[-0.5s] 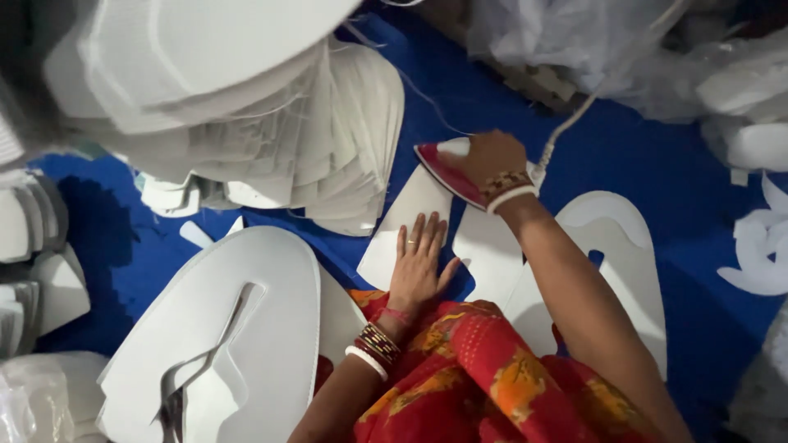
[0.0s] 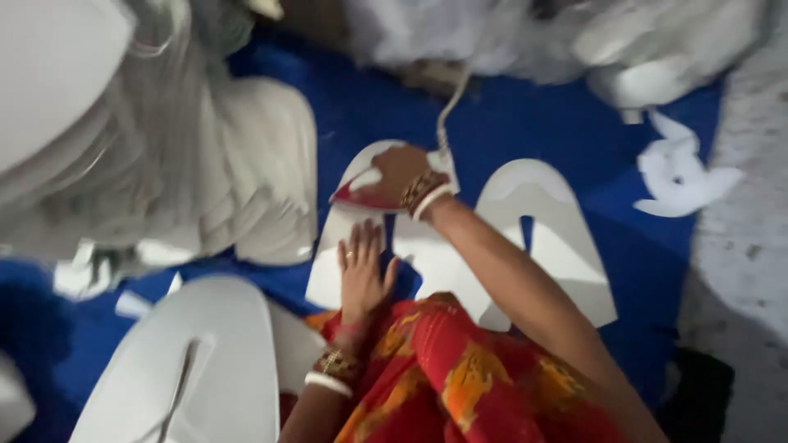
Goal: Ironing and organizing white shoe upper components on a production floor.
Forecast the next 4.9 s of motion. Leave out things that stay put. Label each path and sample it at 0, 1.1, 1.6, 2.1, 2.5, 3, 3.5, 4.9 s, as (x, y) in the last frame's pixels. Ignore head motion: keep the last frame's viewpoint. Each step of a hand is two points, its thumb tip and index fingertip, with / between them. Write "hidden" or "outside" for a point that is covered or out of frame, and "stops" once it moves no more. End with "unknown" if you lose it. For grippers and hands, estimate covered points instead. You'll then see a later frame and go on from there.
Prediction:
red and white electric iron: (384, 185) (533, 188) (542, 185) (552, 182) (560, 180) stops
white U-shaped shoe upper: (384, 212) (409, 216) outside outside outside hidden hidden hidden
white U-shaped shoe upper: (197, 338) (197, 338) (197, 338) (197, 338) (193, 417) (411, 172) (417, 207) (420, 199)
left hand: (396, 260)/(376, 227) (385, 243)/(372, 214) unknown
right hand: (355, 194)/(375, 166) (533, 175)/(525, 166) unknown

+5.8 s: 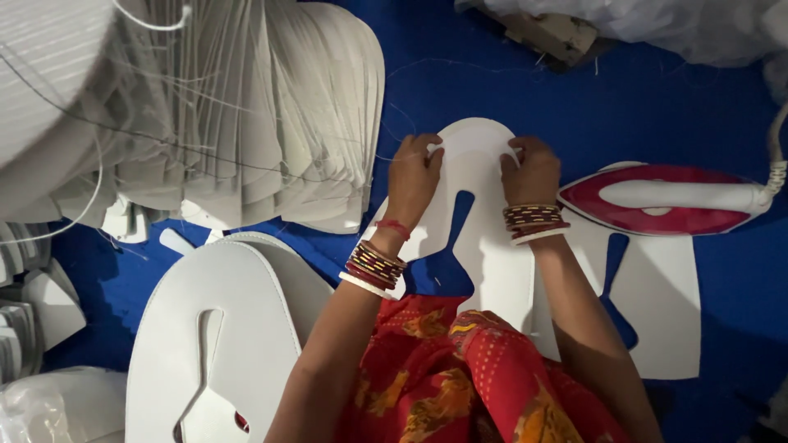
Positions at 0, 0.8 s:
red and white electric iron: (665, 201) (643, 199)
left hand: (440, 151)/(439, 140) (567, 313)/(576, 262)
right hand: (505, 156)/(513, 143) (621, 157)/(653, 184)

